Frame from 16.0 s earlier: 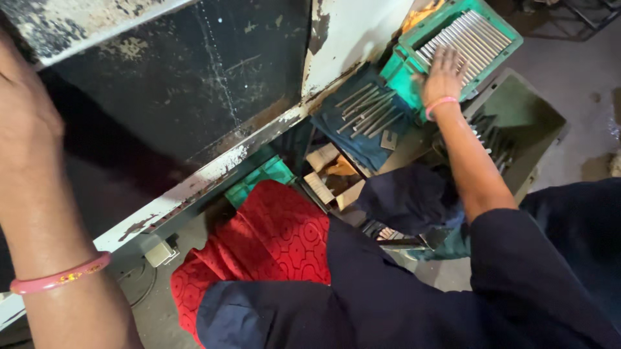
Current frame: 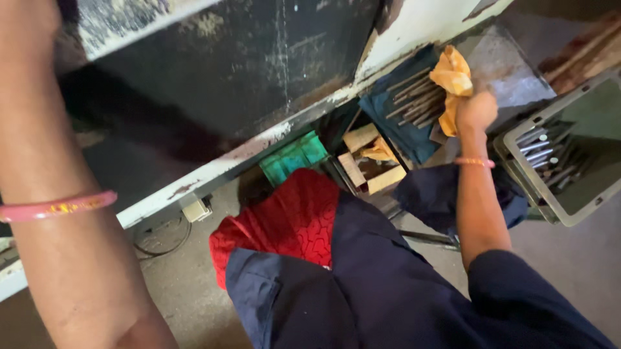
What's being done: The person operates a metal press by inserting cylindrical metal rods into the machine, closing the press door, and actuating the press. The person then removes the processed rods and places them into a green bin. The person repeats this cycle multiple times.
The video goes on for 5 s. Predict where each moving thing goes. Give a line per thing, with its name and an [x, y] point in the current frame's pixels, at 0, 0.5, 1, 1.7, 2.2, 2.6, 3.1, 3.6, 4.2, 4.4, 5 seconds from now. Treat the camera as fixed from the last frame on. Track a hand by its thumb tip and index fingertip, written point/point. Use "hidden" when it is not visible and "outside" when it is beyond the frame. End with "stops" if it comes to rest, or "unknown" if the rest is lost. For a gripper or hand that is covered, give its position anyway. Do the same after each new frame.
orange cloth: [452, 85] [338, 155] [272, 225] [263, 195] [267, 202] [268, 205] [280, 221] [291, 226] [249, 238] [249, 273] [279, 292]
empty green plastic bin: [294, 158] [294, 158] [294, 158] [304, 161] [300, 163] [298, 168] [317, 199] [319, 197] [293, 221] [293, 232] [395, 225]
right hand: [460, 91]/[473, 73] [343, 142]/[334, 119] [317, 235]/[327, 212] [274, 256]/[280, 246] [267, 269]/[266, 263] [264, 270]/[262, 264] [269, 274]/[267, 267] [270, 268]/[273, 261] [294, 250]/[311, 250] [313, 239]/[334, 249] [397, 285]/[449, 274]

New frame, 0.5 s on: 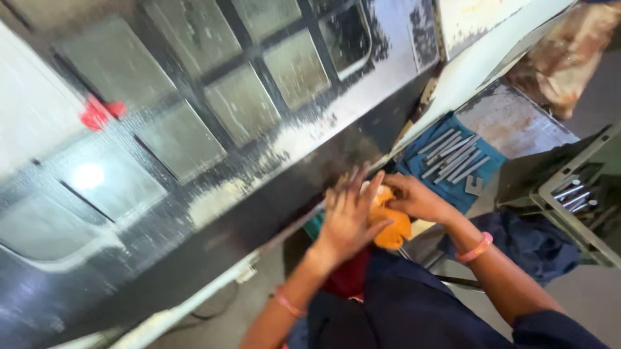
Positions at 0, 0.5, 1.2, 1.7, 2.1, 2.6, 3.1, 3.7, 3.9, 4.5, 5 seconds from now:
orange cloth: [390, 221] [328, 285] [307, 251] [310, 258] [311, 260] [324, 275] [336, 279] [300, 296] [307, 334] outside [358, 264]
empty green plastic bin: [314, 225] [314, 225] [343, 216] [338, 217] [336, 222] [358, 251] [361, 249] [344, 278] [350, 291] [465, 290] [612, 99]
left hand: [389, 221]/[379, 172] [333, 265]/[339, 267] [328, 236]/[319, 233] [328, 249]/[318, 240] [330, 257]/[321, 243] [349, 273]/[345, 251] [360, 282]/[357, 276] [320, 281]/[316, 276] [337, 322]/[333, 315] outside/[415, 348] [366, 230]/[369, 227]
right hand: [388, 204]/[378, 185] [373, 292]/[379, 268] [332, 316]/[336, 304] [323, 329]/[321, 321] [319, 330]/[316, 323] [323, 334]/[321, 325] [324, 327]/[325, 319] [348, 308]/[362, 305] [367, 295]/[387, 303] [467, 342]/[517, 329] outside

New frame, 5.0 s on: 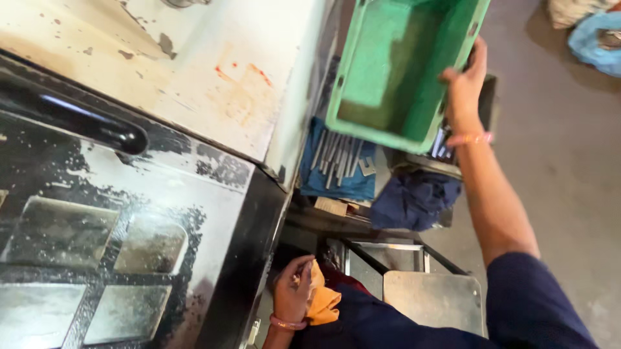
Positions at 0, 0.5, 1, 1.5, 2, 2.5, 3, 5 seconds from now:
orange cloth: [321, 299] [316, 290] [318, 279] [324, 270] [322, 195] [325, 111] [324, 92] [320, 100]
empty green plastic bin: [406, 66] [381, 55] [369, 64] [369, 74] [369, 66] [383, 69] [382, 71] [382, 82]
left hand: [309, 265]/[311, 258] [300, 267]/[302, 261] [303, 256]/[305, 249] [311, 251]/[294, 231] [322, 198]/[312, 187] [329, 127]/[316, 117] [313, 92]/[303, 94] unknown
right hand: [443, 74]/[466, 30] [407, 51]/[412, 23] [392, 77]/[405, 46] [325, 262]/[310, 241] [388, 120]/[387, 97] [398, 129]/[389, 119] [402, 135]/[389, 118] [339, 122]/[341, 118]

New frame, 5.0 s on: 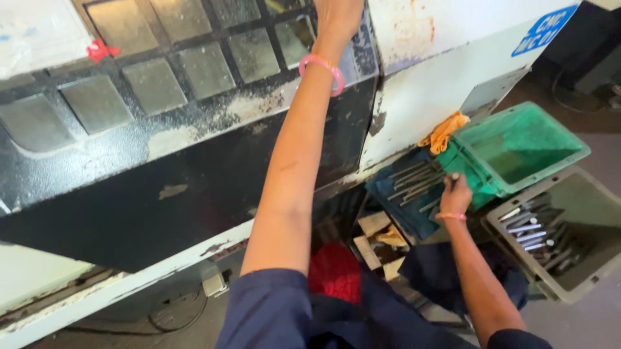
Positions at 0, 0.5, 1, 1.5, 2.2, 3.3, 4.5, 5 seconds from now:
sliding machine door with grid window: hidden hidden hidden hidden outside outside [51, 196] [83, 202]
metal rod: [453, 178] [428, 149] [357, 152] [270, 131] [172, 57] [151, 17] hidden hidden
right hand: [446, 165]/[452, 162] [446, 136]/[441, 134] [365, 140]/[361, 141] [273, 112]/[263, 111] [151, 43]/[154, 57] outside unknown

